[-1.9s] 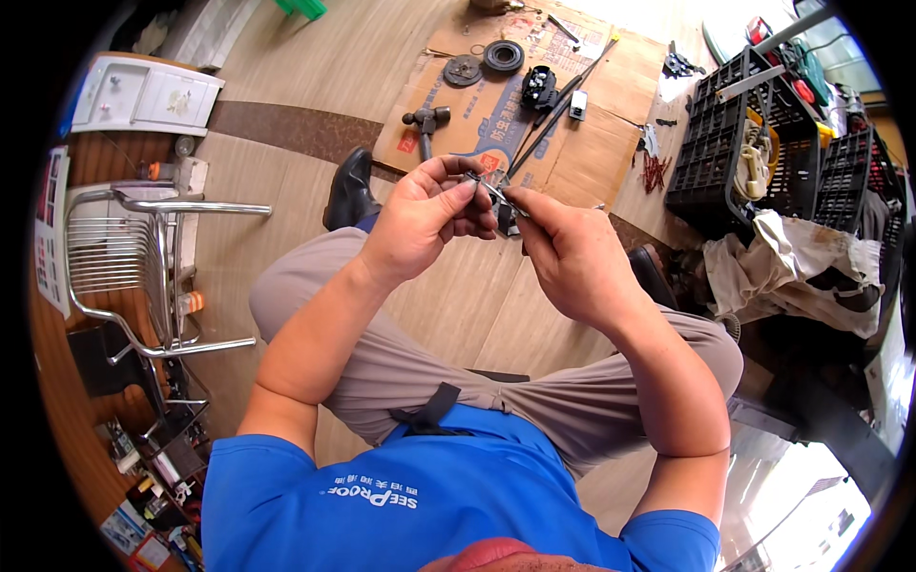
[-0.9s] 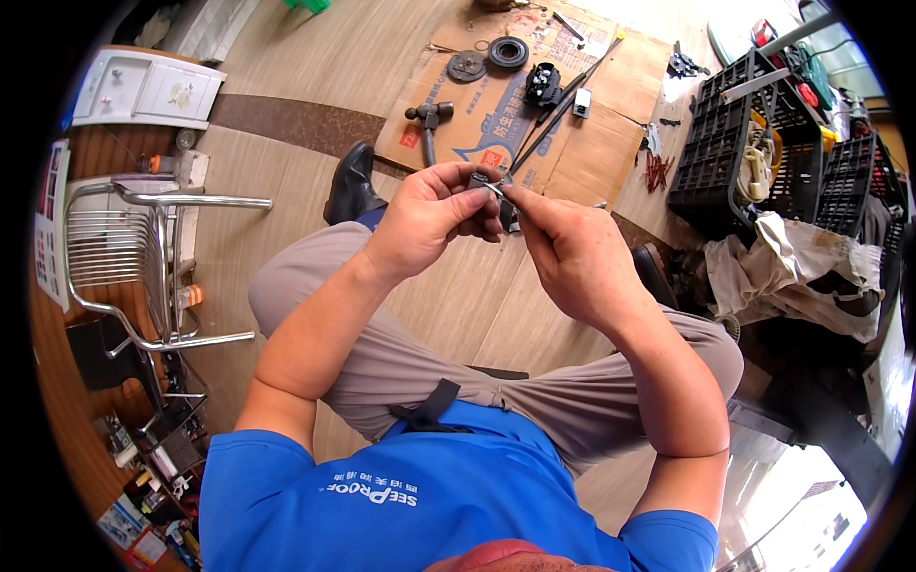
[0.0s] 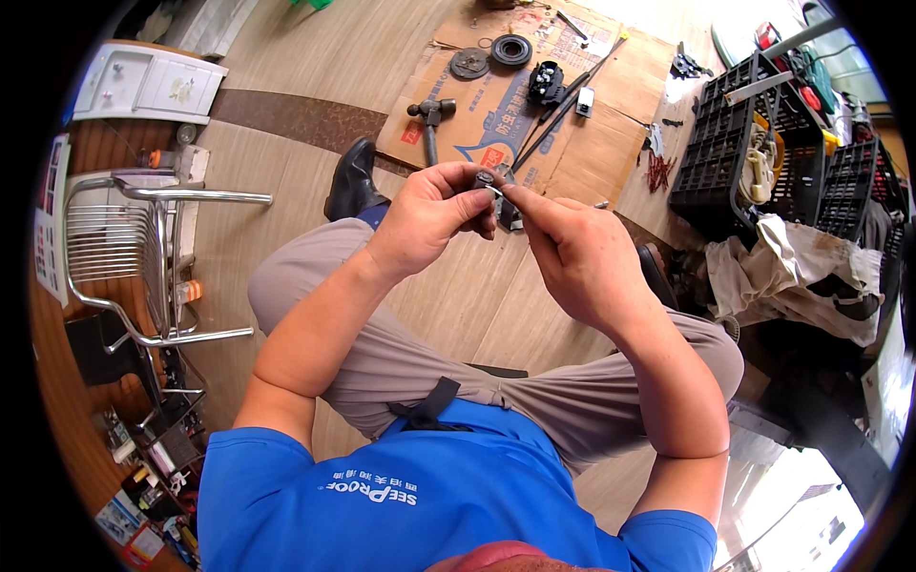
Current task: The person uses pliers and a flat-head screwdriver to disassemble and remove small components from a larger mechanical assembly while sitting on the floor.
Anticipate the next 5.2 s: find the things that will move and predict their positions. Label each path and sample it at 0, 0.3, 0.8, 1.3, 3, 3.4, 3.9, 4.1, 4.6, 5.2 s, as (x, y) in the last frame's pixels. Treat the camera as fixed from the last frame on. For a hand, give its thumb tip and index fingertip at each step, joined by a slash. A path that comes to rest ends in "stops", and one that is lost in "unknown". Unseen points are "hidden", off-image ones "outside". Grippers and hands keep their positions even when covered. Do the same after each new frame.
small dark metal cylindrical part: (484, 180) (484, 181) (485, 182) (482, 185) (462, 153) (462, 142) (450, 140) (451, 133) (446, 139) (451, 145)
green-handled flat-head screwdriver: (502, 196) (503, 196) (497, 199) (493, 198) (598, 156) (558, 219) (538, 248) (531, 259) stops
yellow-handled pliers: hidden hidden hidden hidden (560, 245) (560, 245) (560, 245) (560, 245) (558, 233) (498, 150)
right hand: (535, 226)/(516, 197) (538, 225)/(518, 195) (538, 226)/(516, 197) (540, 231)/(517, 200) (601, 164)/(600, 150) (573, 254)/(570, 251) (556, 250)/(568, 253) (556, 261)/(560, 264) (567, 246)/(571, 244) (506, 175)/(491, 175)

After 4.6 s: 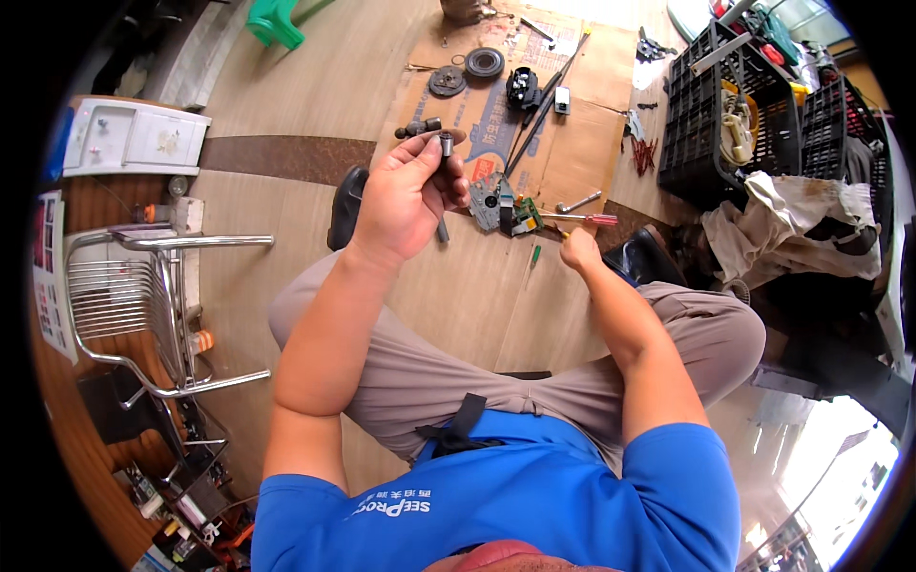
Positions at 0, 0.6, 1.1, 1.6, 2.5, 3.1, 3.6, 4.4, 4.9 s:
small dark metal cylindrical part: (445, 146) (451, 150) (448, 139) (450, 150) (458, 150) stops
yellow-handled pliers: (558, 232) (496, 147) (490, 163) (500, 164) (503, 170) stops
left hand: (433, 144)/(458, 137) (437, 148)/(466, 141) (431, 133)/(460, 126) (436, 147)/(461, 140) (447, 146)/(468, 139) (453, 151)/(470, 142) (461, 158)/(471, 148) (454, 149)/(474, 146) (452, 144)/(477, 142)
right hand: (569, 242)/(572, 240) (507, 168)/(493, 171) (512, 206)/(495, 170) (535, 194)/(534, 174) unknown

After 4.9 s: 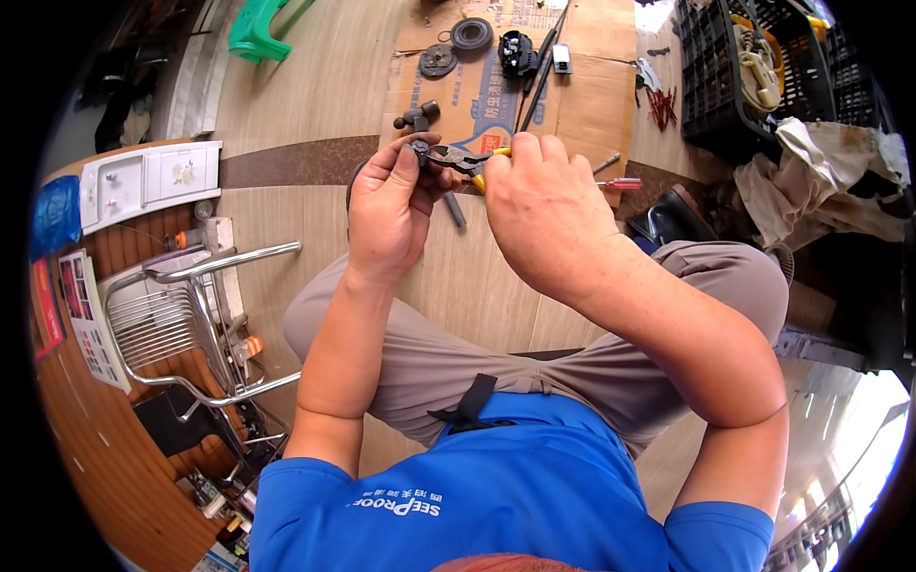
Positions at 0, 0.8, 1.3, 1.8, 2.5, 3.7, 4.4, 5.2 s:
left hand: (403, 148)/(434, 138) (411, 152)/(434, 139) (418, 155)/(437, 140) (419, 158)/(441, 149) (393, 148)/(421, 140) (409, 150)/(436, 136) (416, 157)/(443, 143) (417, 153)/(447, 139)

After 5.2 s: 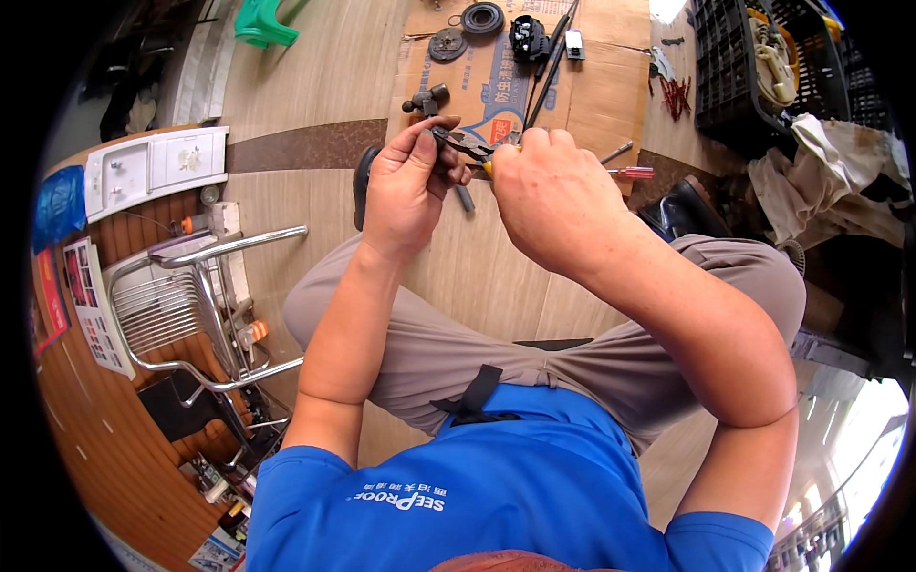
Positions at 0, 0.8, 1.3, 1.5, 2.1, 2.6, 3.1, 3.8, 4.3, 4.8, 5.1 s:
left hand: (423, 133)/(455, 119) (418, 133)/(439, 122) (412, 125)/(437, 120) (412, 125)/(439, 124) (414, 125)/(438, 121) (426, 128)/(445, 120) (425, 130)/(443, 124) (427, 125)/(446, 122) (435, 125)/(453, 124) (422, 119)/(439, 119) (412, 119)/(432, 123)
right hand: (521, 187)/(523, 172) (520, 181)/(522, 158) (514, 182)/(516, 162) (514, 181)/(515, 156) (517, 178)/(519, 144) (522, 182)/(522, 144) (512, 194)/(514, 164) (508, 189)/(511, 170) (519, 179)/(526, 150) (486, 186)/(494, 178) (512, 176)/(514, 153)

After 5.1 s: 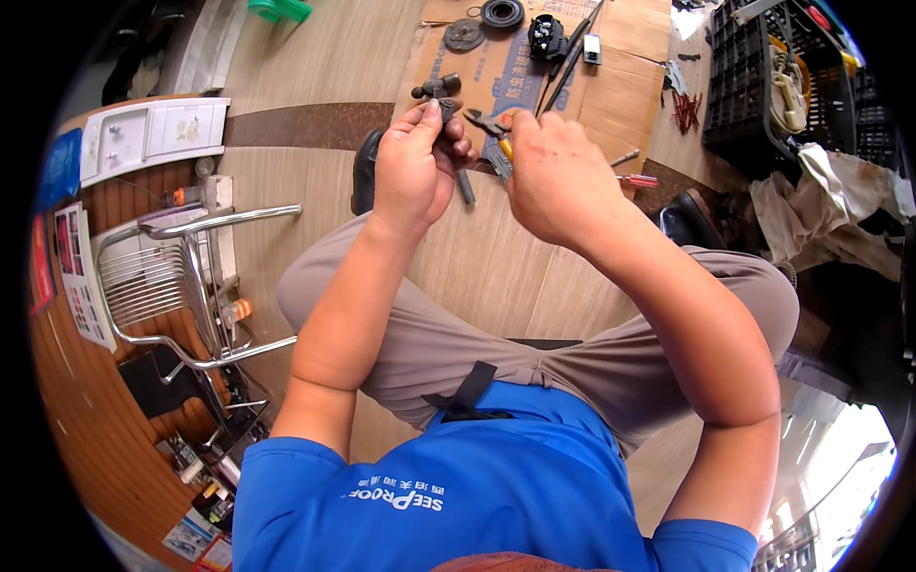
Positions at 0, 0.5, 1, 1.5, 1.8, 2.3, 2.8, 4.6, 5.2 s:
small dark metal cylindrical part: (447, 110) (450, 119) (453, 122) (459, 126) (457, 127) (451, 123) (449, 121) (458, 117) (454, 115)
yellow-handled pliers: (499, 136) (498, 127) (501, 134) (504, 135) (502, 137) (496, 145) (497, 139) (511, 119) (502, 131)
left hand: (431, 104)/(452, 110) (436, 107)/(447, 125) (440, 108)/(454, 122) stops
right hand: (528, 171)/(530, 149) (536, 138)/(534, 107) (539, 154)/(535, 120) (538, 150)/(536, 115) (535, 154)/(540, 139) (519, 171)/(520, 164) (533, 160)/(524, 130) (547, 131)/(538, 83) (541, 146)/(528, 91)

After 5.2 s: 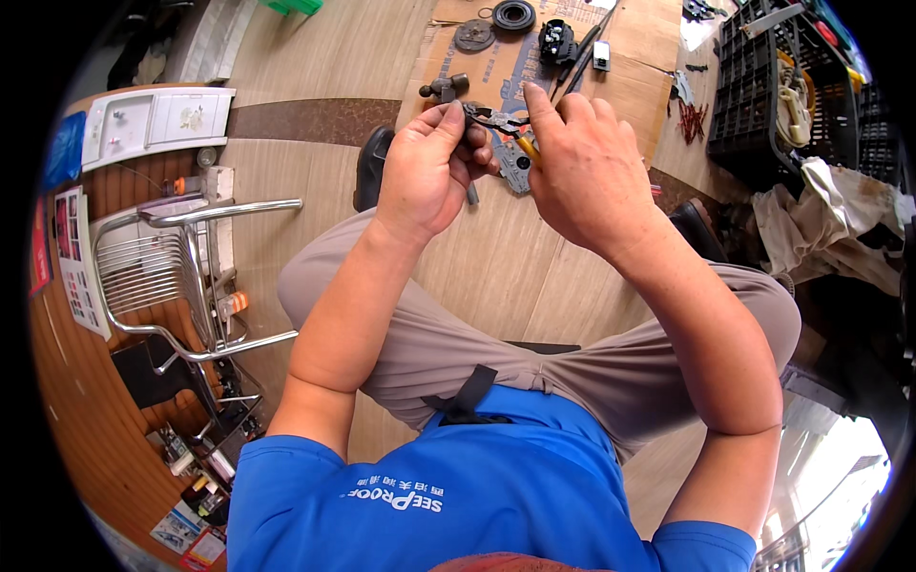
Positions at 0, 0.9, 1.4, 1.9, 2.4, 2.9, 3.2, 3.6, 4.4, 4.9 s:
left hand: (450, 103)/(469, 121) (452, 108)/(475, 121) (439, 108)/(472, 111) (446, 109)/(476, 108) (453, 111)/(477, 109) (455, 109)/(474, 105) (456, 109)/(473, 103) (452, 109)/(472, 105) (435, 103)/(466, 97) (440, 104)/(473, 103)
right hand: (554, 148)/(544, 93) (545, 145)/(552, 136) (550, 153)/(548, 126) (546, 170)/(543, 125) (548, 174)/(550, 126) (550, 169)/(551, 121) (543, 167)/(542, 128) (538, 167)/(539, 154) (519, 145)/(516, 165) (522, 171)/(541, 147)

